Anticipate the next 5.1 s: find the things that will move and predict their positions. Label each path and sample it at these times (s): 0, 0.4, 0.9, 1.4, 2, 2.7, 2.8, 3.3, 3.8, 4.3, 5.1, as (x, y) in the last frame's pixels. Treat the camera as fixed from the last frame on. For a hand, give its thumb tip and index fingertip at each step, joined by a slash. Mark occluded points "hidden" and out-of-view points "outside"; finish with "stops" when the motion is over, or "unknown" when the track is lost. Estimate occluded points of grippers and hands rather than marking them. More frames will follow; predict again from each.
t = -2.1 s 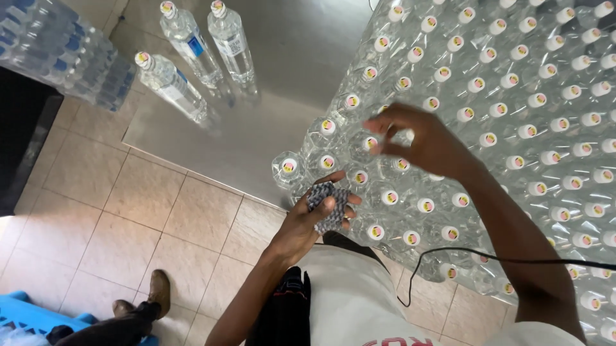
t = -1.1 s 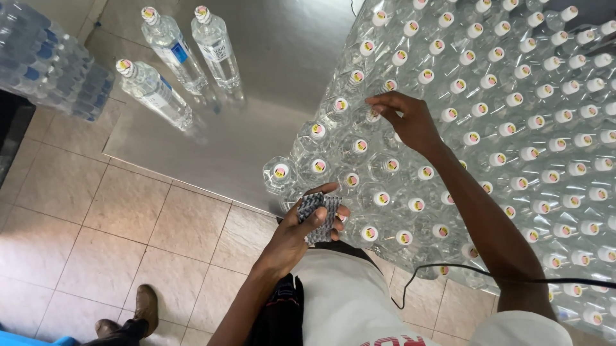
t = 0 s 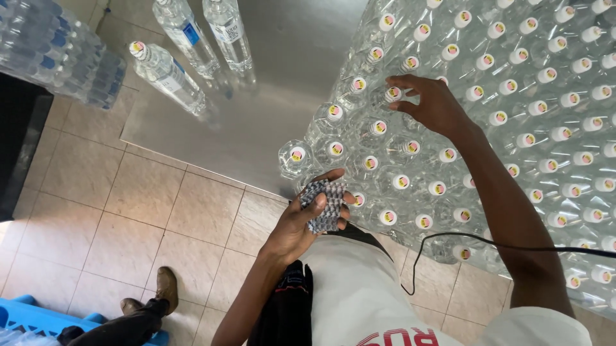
bundle of patterned plastic cap seals: (323, 205) (314, 200) (316, 194) (337, 216) (404, 310) (428, 302) (423, 299) (372, 282) (352, 266) (380, 253) (391, 242)
clear plastic cap seal: hidden hidden hidden hidden hidden (450, 287) (443, 287) (416, 202) (440, 70) (442, 84) (452, 89)
left hand: (325, 196)/(342, 171) (313, 191)/(327, 164) (319, 186)/(316, 152) (339, 230)/(335, 184) (426, 290)/(440, 272) (435, 275)/(448, 284) (428, 273)/(447, 275) (379, 269)/(397, 240) (356, 252)/(376, 225) (387, 236)/(401, 214) (392, 225)/(410, 210)
right hand: (391, 106)/(389, 81) (396, 121)/(398, 95) (351, 213)/(353, 189) (343, 232)/(345, 217) (419, 307)/(411, 298) (446, 304)/(435, 272) (439, 307)/(427, 274) (419, 197)/(412, 186) (452, 68)/(441, 60) (439, 92)/(444, 82) (417, 247)/(402, 212)

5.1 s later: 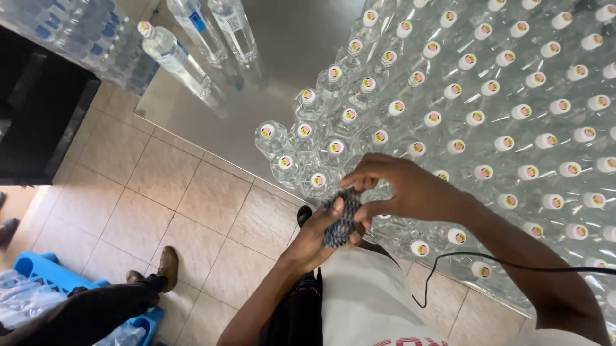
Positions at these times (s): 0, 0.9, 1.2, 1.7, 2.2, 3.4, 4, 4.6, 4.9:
bundle of patterned plastic cap seals: (341, 219) (332, 227) (326, 228) (333, 224) (343, 232) (329, 229) (352, 235) (329, 230) (328, 228)
clear plastic cap seal: hidden hidden hidden hidden (360, 208) (457, 91) (464, 84) stops
clear plastic cap seal: hidden hidden hidden hidden hidden hidden (372, 216) (485, 106) (490, 109)
left hand: (342, 201)/(367, 192) (333, 209)/(357, 193) (327, 212)/(353, 196) (334, 205)/(360, 192) (348, 215)/(373, 211) (331, 211)/(359, 199) (360, 218)/(384, 216) (333, 213)/(358, 202) (332, 210)/(357, 199)
right hand: (355, 220)/(347, 186) (402, 98)/(395, 85) (399, 113)/(401, 104) (393, 130)/(395, 103) (362, 215)/(361, 196) (451, 100)/(462, 88) (368, 219)/(366, 204) (487, 100)/(479, 98) (496, 110)/(489, 104)

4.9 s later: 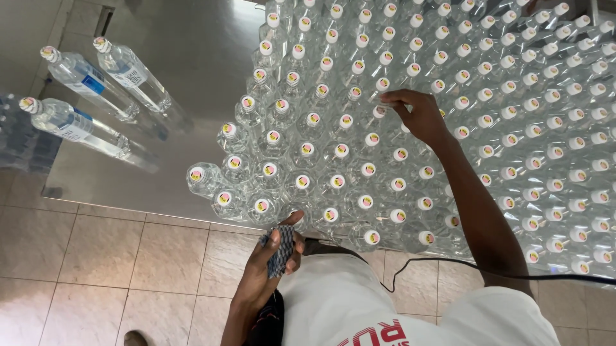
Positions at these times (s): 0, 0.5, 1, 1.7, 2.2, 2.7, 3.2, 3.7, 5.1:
bundle of patterned plastic cap seals: (280, 250) (275, 251) (275, 252) (298, 267) (317, 259) (354, 253) (355, 250) (356, 257) (326, 260)
clear plastic cap seal: (381, 103) (379, 110) (376, 112) (374, 121) hidden hidden hidden hidden hidden
clear plastic cap seal: hidden hidden hidden (311, 245) (386, 74) (381, 83) (380, 111) stops
clear plastic cap seal: hidden hidden hidden hidden hidden hidden hidden (368, 229) (347, 121)
left hand: (277, 232)/(300, 214) (272, 233)/(296, 214) (272, 235)/(297, 216) (305, 249)/(328, 239) (317, 243)/(336, 216) (351, 235)/(358, 215) (351, 234)/(357, 208) (355, 239)/(371, 222) (323, 243)/(336, 219)
right hand: (389, 102)/(382, 98) (383, 114)/(379, 109) (378, 120)/(380, 109) (314, 254)/(310, 236) (397, 74)/(391, 61) (382, 87)/(386, 82) (380, 177)/(369, 159) (373, 224)/(363, 213) (347, 129)/(344, 115)

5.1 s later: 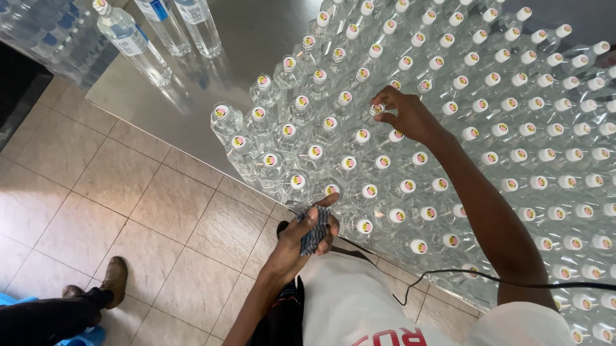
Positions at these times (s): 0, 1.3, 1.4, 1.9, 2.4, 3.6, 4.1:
bundle of patterned plastic cap seals: (313, 229) (328, 238) (325, 238) (313, 234) (315, 234) (334, 231) (312, 239)
clear plastic cap seal: hidden (346, 211) (359, 197) (396, 130) (396, 135) hidden hidden
left hand: (315, 209)/(335, 195) (335, 217)/(359, 210) (330, 216)/(352, 204) (316, 215)/(337, 201) (316, 214)/(336, 201) (344, 213)/(363, 201) (317, 219)/(338, 201)
right hand: (375, 119)/(376, 104) (350, 219)/(346, 196) (367, 200)/(360, 180) (401, 125)/(390, 118) (400, 141)/(403, 137) (359, 210)/(352, 193) (366, 175)/(363, 168)

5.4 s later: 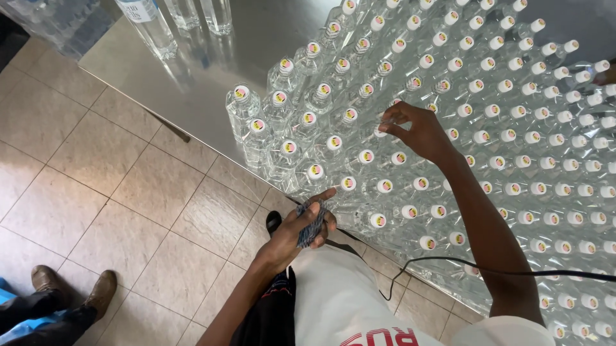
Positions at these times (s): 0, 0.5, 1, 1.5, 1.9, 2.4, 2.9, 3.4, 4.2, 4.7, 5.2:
bundle of patterned plastic cap seals: (311, 226) (310, 224) (311, 223) (311, 223) (316, 227) (318, 234) (301, 230) (296, 230) (302, 240) (310, 246) (302, 240)
clear plastic cap seal: hidden hidden hidden hidden hidden (332, 211) (333, 131) (340, 138) (350, 114) stops
clear plastic cap seal: hidden hidden hidden hidden hidden hidden hidden hidden (319, 218) (335, 212) (367, 146)
left hand: (316, 204)/(333, 191) (315, 203)/(334, 191) (315, 204)/(333, 191) (315, 204)/(335, 193) (320, 204)/(342, 194) (327, 214)/(348, 209) (303, 211)/(324, 197) (296, 209)/(319, 195) (309, 220)/(324, 220) (318, 230)/(341, 207) (307, 220)/(325, 204)
right hand: (382, 130)/(385, 118) (382, 136)/(385, 119) (382, 138)/(386, 135) (378, 137)/(372, 112) (337, 213)/(335, 185) (339, 216)/(335, 196) (338, 127)/(328, 120) (343, 144)/(345, 137) (326, 225)/(315, 202) (339, 219)/(338, 203) (373, 142)/(363, 135)

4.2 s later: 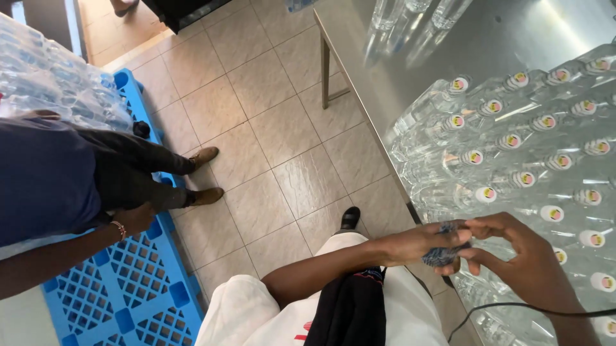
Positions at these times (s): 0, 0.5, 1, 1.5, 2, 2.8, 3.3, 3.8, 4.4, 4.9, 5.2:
bundle of patterned plastic cap seals: (443, 248) (443, 258) (432, 248) (434, 247) (434, 246) (426, 237) (413, 233) (418, 230) (431, 250) (436, 252) (434, 247)
clear plastic cap seal: (462, 240) (482, 246) (562, 206) (551, 214) (559, 213) hidden hidden hidden hidden hidden hidden
clear plastic cap seal: hidden hidden hidden hidden hidden (499, 207) (495, 192) stops
left hand: (468, 236)/(476, 246) (472, 250)/(495, 245) (454, 235)/(472, 233) (457, 233)/(476, 234) (454, 233)/(472, 231) (445, 221)/(463, 220) (429, 216)/(448, 214) (434, 216)/(454, 214) (456, 240)/(469, 249) (458, 241)/(475, 254) (455, 233)/(475, 245)
right hand: (467, 252)/(467, 223) (483, 255)/(490, 240) (573, 206)/(566, 192) (551, 225)/(558, 224) (541, 230)/(560, 213) (501, 209)/(508, 197) (504, 199)/(497, 186) (484, 203)/(491, 192) (440, 251)/(449, 228) (462, 254)/(471, 236) (482, 245)/(491, 231)

